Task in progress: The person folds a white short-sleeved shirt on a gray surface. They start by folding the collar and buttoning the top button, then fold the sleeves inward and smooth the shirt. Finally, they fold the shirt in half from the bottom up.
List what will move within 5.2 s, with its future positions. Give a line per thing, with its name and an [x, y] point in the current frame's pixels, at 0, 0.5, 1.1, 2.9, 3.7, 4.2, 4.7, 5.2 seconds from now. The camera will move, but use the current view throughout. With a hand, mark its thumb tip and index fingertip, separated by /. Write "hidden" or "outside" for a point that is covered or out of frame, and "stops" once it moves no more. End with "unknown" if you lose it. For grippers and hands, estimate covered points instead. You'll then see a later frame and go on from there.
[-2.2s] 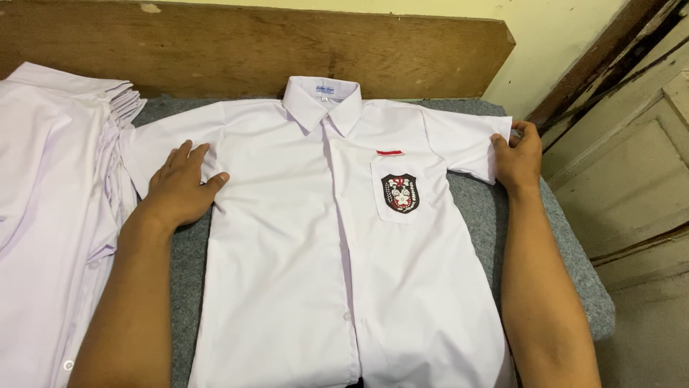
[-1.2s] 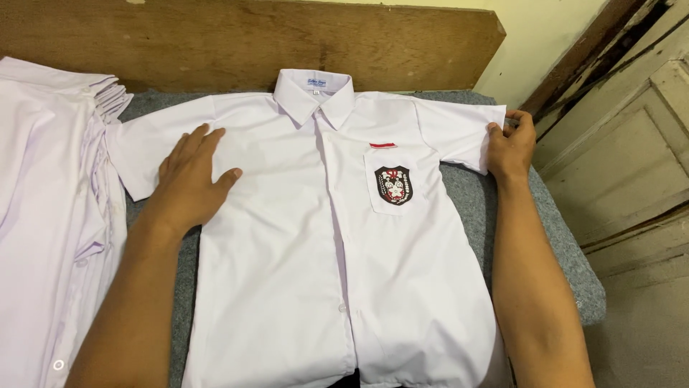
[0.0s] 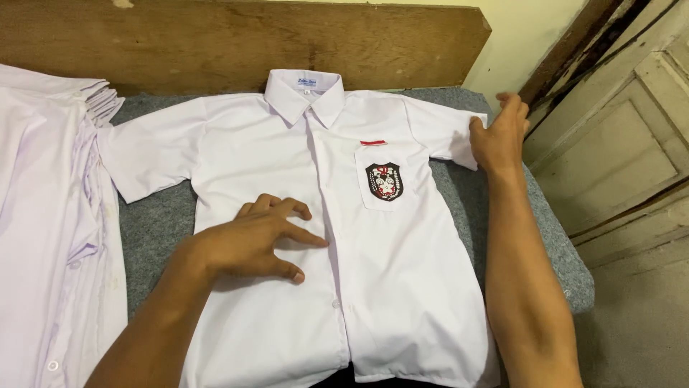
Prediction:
left hand: [304, 281]/[319, 246] [310, 180]/[322, 166] [310, 113]/[309, 113] outside/[312, 386] outside outside outside outside
right hand: [473, 122]/[494, 102] [368, 359]/[361, 338] [346, 348]/[337, 325] [434, 387]/[431, 375] outside outside outside [380, 364]/[380, 359]

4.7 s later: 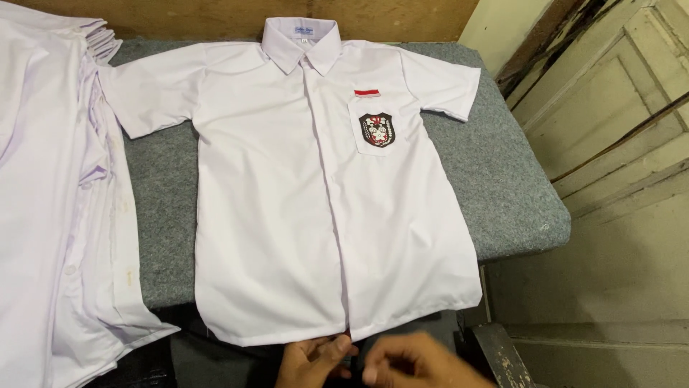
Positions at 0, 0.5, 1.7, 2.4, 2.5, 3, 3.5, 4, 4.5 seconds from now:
left hand: [347, 339]/[348, 326] [356, 341]/[358, 338] [294, 346]/[305, 316] [261, 356]/[267, 333] [218, 370]/[216, 338] [202, 338]/[208, 332] [180, 347]/[183, 338] [196, 341]/[198, 336] [196, 339]/[198, 334]
right hand: [371, 352]/[374, 361] [370, 277]/[371, 273] [304, 336]/[297, 324] [531, 250]/[529, 260] [523, 271]/[526, 267] [491, 281]/[480, 278] [479, 284]/[479, 286] stops

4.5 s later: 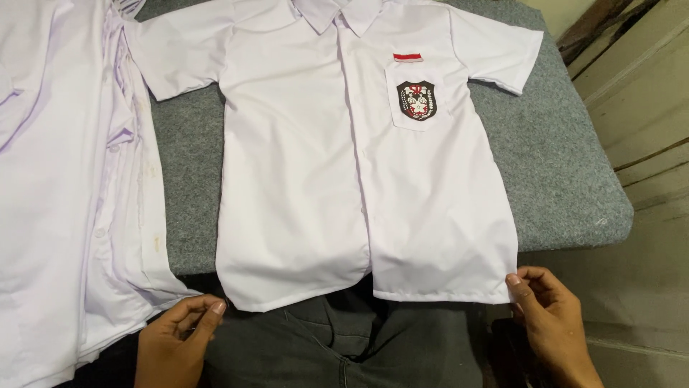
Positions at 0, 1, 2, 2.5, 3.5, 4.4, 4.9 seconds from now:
left hand: [220, 308]/[222, 304] [202, 305]/[206, 305] [213, 311]/[218, 316] [204, 322]/[208, 326] [208, 293]/[215, 285] [170, 303]/[183, 308] [211, 303]/[214, 296]
right hand: [511, 279]/[510, 281] [371, 283]/[368, 258] [229, 315]/[205, 270] [230, 297]/[206, 271] [235, 287]/[209, 271] [238, 285]/[209, 271] [229, 288]/[208, 271]

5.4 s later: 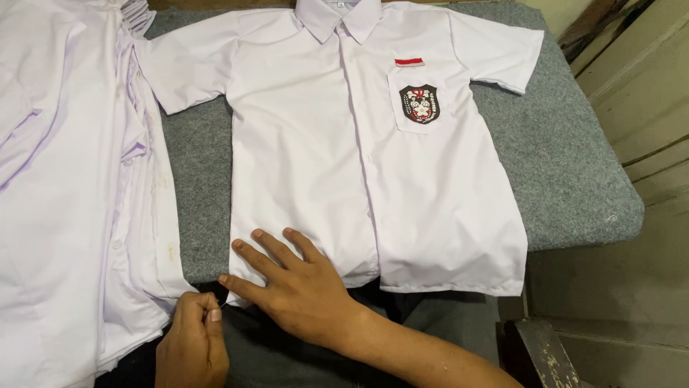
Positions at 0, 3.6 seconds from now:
right hand: [248, 291]/[224, 278] [496, 13]/[497, 1]

